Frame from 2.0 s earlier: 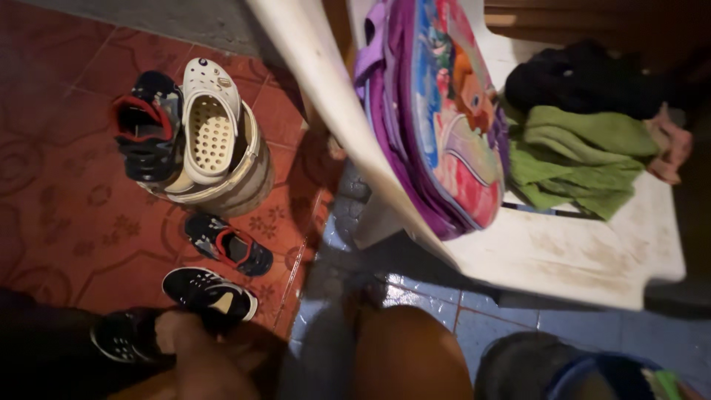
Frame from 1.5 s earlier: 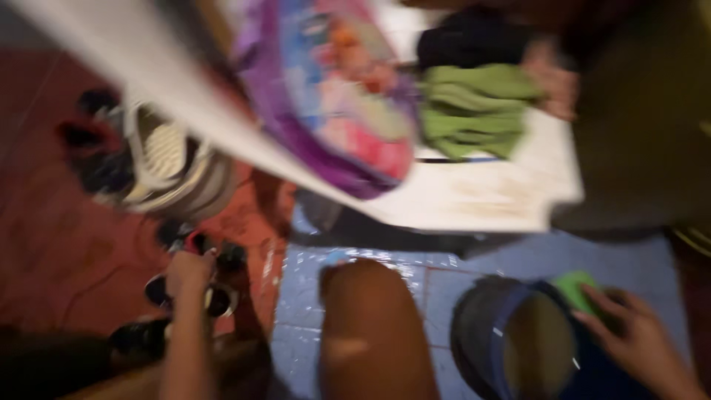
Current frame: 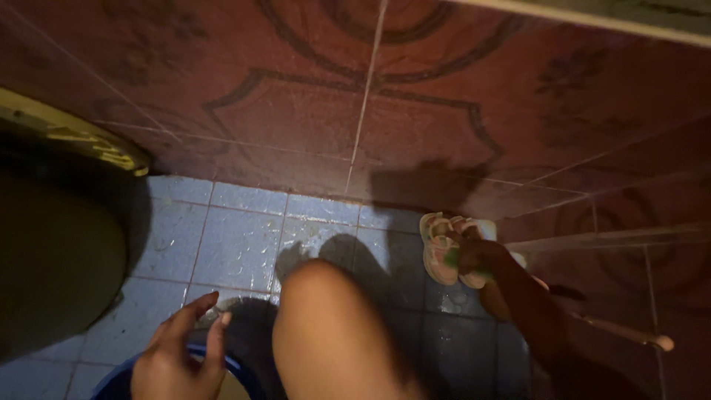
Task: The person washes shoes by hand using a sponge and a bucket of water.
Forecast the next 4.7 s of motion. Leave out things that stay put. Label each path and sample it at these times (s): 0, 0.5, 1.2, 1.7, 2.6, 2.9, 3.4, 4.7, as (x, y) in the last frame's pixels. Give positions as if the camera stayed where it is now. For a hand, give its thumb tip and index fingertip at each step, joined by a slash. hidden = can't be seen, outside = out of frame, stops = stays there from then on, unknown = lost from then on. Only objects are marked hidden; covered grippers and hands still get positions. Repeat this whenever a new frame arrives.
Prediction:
green scrub brush: (453, 258) (455, 251) (349, 232) (248, 214) (173, 133) (241, 173) (201, 398) (146, 355)
pink child's sneaker: (439, 249) (437, 244) (286, 240) (262, 245) (283, 246) (160, 265) outside outside
pink child's sneaker: (477, 251) (472, 247) (323, 227) (286, 219) stops
left hand: (223, 317)/(209, 296) (211, 324)/(198, 303) (178, 370)/(166, 358) (212, 299)/(194, 293) (257, 251)/(254, 249) (117, 293)/(157, 276) outside outside
right hand: (459, 273)/(451, 251) (457, 259)/(452, 236) (316, 246)/(298, 227) (249, 224)/(220, 201) (181, 160)/(168, 111) (225, 171)/(226, 145) outside/(203, 395) (143, 374)/(133, 331)

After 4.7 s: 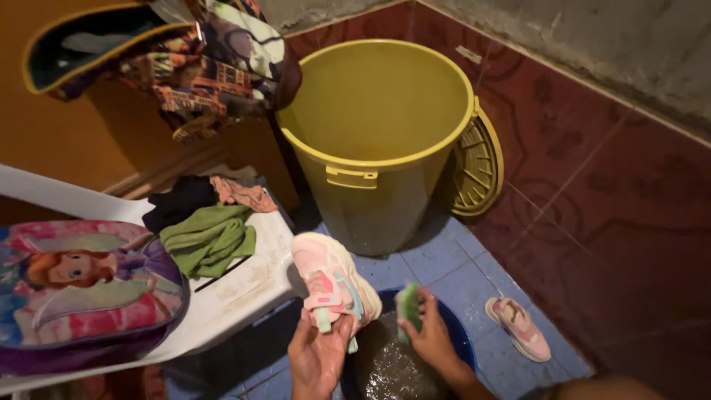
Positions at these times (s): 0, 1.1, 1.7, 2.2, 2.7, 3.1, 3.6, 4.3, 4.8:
green scrub brush: (408, 311) (369, 240) (382, 281) (384, 267) (406, 338) (388, 335) (393, 294) (383, 253) (380, 286)
pink child's sneaker: (332, 282) (352, 274) (351, 283) (355, 264) (341, 297) (343, 287) (358, 280) (374, 300) (367, 295)
left hand: (302, 306)/(325, 286) (341, 299)/(356, 285) (330, 303)/(351, 284) (328, 289)/(353, 273) (289, 327)/(335, 304) (311, 310)/(335, 295) (349, 298)/(359, 293) (368, 309)/(373, 320) (358, 306)/(366, 302)
right hand: (400, 319)/(414, 293) (370, 270)/(363, 242) (383, 299)/(373, 272) (380, 285)/(377, 256) (405, 341)/(409, 316) (388, 355)/(393, 326) (389, 313)/(398, 281) (381, 284)/(377, 257) (385, 299)/(384, 272)

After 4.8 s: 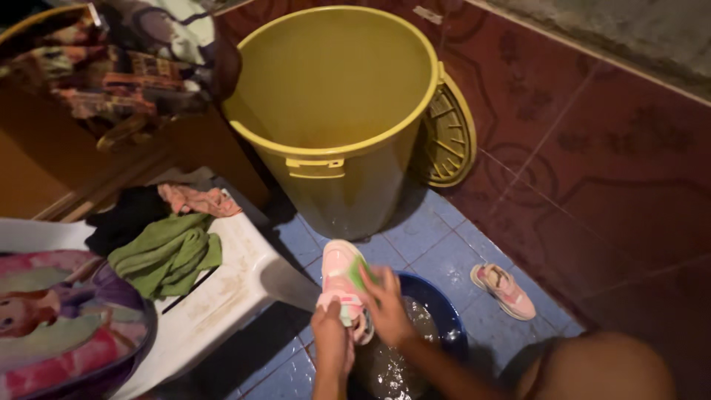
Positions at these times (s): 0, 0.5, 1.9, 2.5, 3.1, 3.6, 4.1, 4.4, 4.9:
green scrub brush: (359, 274) (363, 297) (367, 258) (384, 240) (392, 276) (399, 304) (363, 284) (360, 301) (382, 264)
pink child's sneaker: (344, 287) (330, 273) (365, 281) (345, 298) (335, 346) (336, 345) (334, 325) (334, 308) (344, 311)
left hand: (339, 299)/(347, 292) (319, 291)/(330, 280) (304, 303)/(357, 278) (294, 314)/(339, 302) (323, 358)/(338, 344) (332, 348)/(351, 335) (341, 324)/(361, 323) (340, 313)/(359, 313) (362, 313)/(377, 334)
right hand: (365, 287)/(361, 259) (368, 311)/(363, 281) (371, 286)/(364, 261) (380, 257)/(383, 235) (404, 339)/(406, 323) (399, 317)/(397, 294) (369, 306)/(357, 284) (372, 313)/(356, 285) (385, 283)/(372, 264)

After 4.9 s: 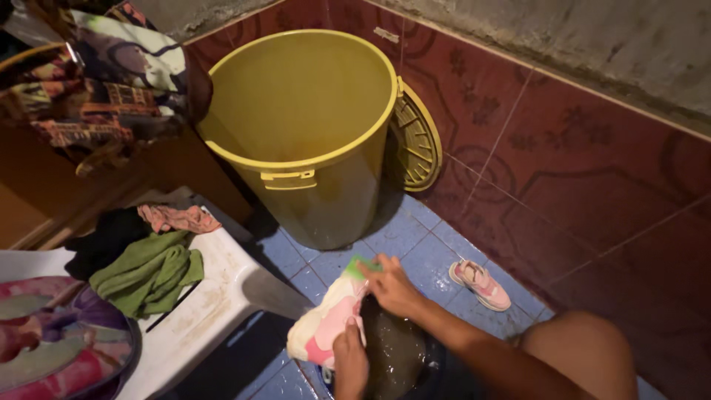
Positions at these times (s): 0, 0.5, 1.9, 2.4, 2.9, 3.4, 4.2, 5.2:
green scrub brush: (361, 270) (332, 304) (350, 313) (342, 308) (344, 297) (346, 299) (386, 344) (368, 310)
pink child's sneaker: (328, 320) (339, 324) (325, 329) (348, 307) (345, 297) (349, 294) (324, 298) (325, 363)
left hand: (345, 321)/(361, 340) (370, 336)/(367, 348) (345, 337)/(353, 342) (294, 332)/(337, 315) (286, 324)/(344, 292) (290, 319)/(344, 292) (252, 328)/(316, 298) (339, 378)/(334, 388)
right hand: (365, 288)/(351, 271) (358, 316)/(338, 300) (361, 326)/(353, 302) (348, 330)/(335, 301) (354, 318)/(341, 290) (354, 326)/(340, 300) (390, 362)/(380, 341) (374, 327)/(370, 302)

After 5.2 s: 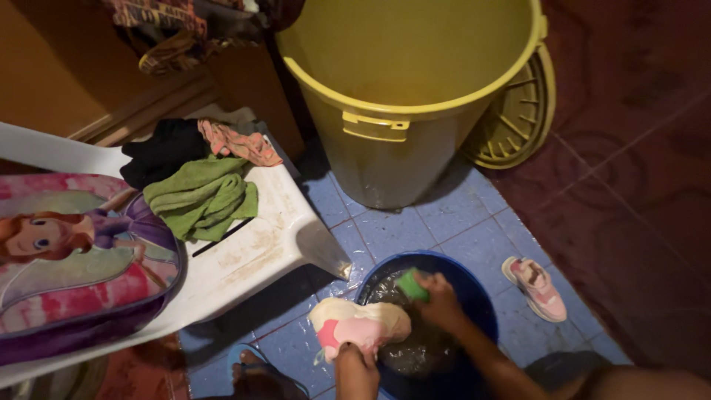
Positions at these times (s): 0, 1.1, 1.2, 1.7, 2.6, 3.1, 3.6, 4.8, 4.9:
green scrub brush: (412, 286) (395, 293) (377, 274) (381, 279) (420, 229) (409, 283) (474, 240) (424, 277) (440, 232)
pink child's sneaker: (358, 326) (362, 303) (359, 295) (370, 265) (412, 276) (389, 259) (416, 266) (392, 260) (399, 275)
left hand: (369, 345)/(361, 352) (334, 300)/(350, 291) (348, 297)/(358, 286) (364, 269)/(374, 272) (380, 271)/(394, 266) (383, 270)/(394, 270) (397, 271)/(411, 270) stops
right hand: (414, 305)/(415, 277) (390, 309)/(389, 275) (375, 302)/(372, 269) (385, 301)/(378, 267) (427, 265)/(417, 232) (415, 295)/(407, 262) (462, 266)/(468, 232) (434, 291)/(424, 257) (438, 271)/(429, 241)

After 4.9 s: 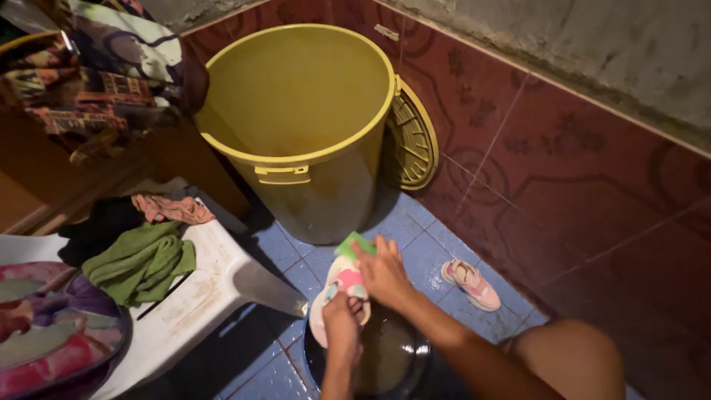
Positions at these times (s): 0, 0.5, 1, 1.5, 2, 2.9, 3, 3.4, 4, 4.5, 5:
green scrub brush: (355, 248) (362, 278) (369, 305) (375, 331) (337, 342) (345, 360) (365, 368) (342, 290) (362, 239) (394, 284) (329, 262)
pink child's sneaker: (339, 298) (314, 314) (317, 362) (310, 355) (306, 351) (302, 345) (306, 343) (324, 318) (379, 305) (352, 285) outside
left hand: (335, 291)/(348, 287) (334, 331)/(332, 350) (336, 393)/(331, 381) (332, 379)/(324, 370) (324, 363)/(329, 346) (333, 350)/(330, 340) (334, 352)/(325, 341) (342, 347)/(336, 329) (391, 345)/(381, 323) (369, 347)/(371, 327) outside
right hand: (360, 281)/(348, 257) (367, 291)/(364, 274) (387, 339)/(385, 320) (374, 340)/(370, 321) (342, 365)/(334, 341) (356, 364)/(351, 342) (374, 380)/(368, 362) (347, 311)/(338, 288) (372, 255)/(364, 240) (397, 279)/(392, 263) (336, 278)/(329, 256)

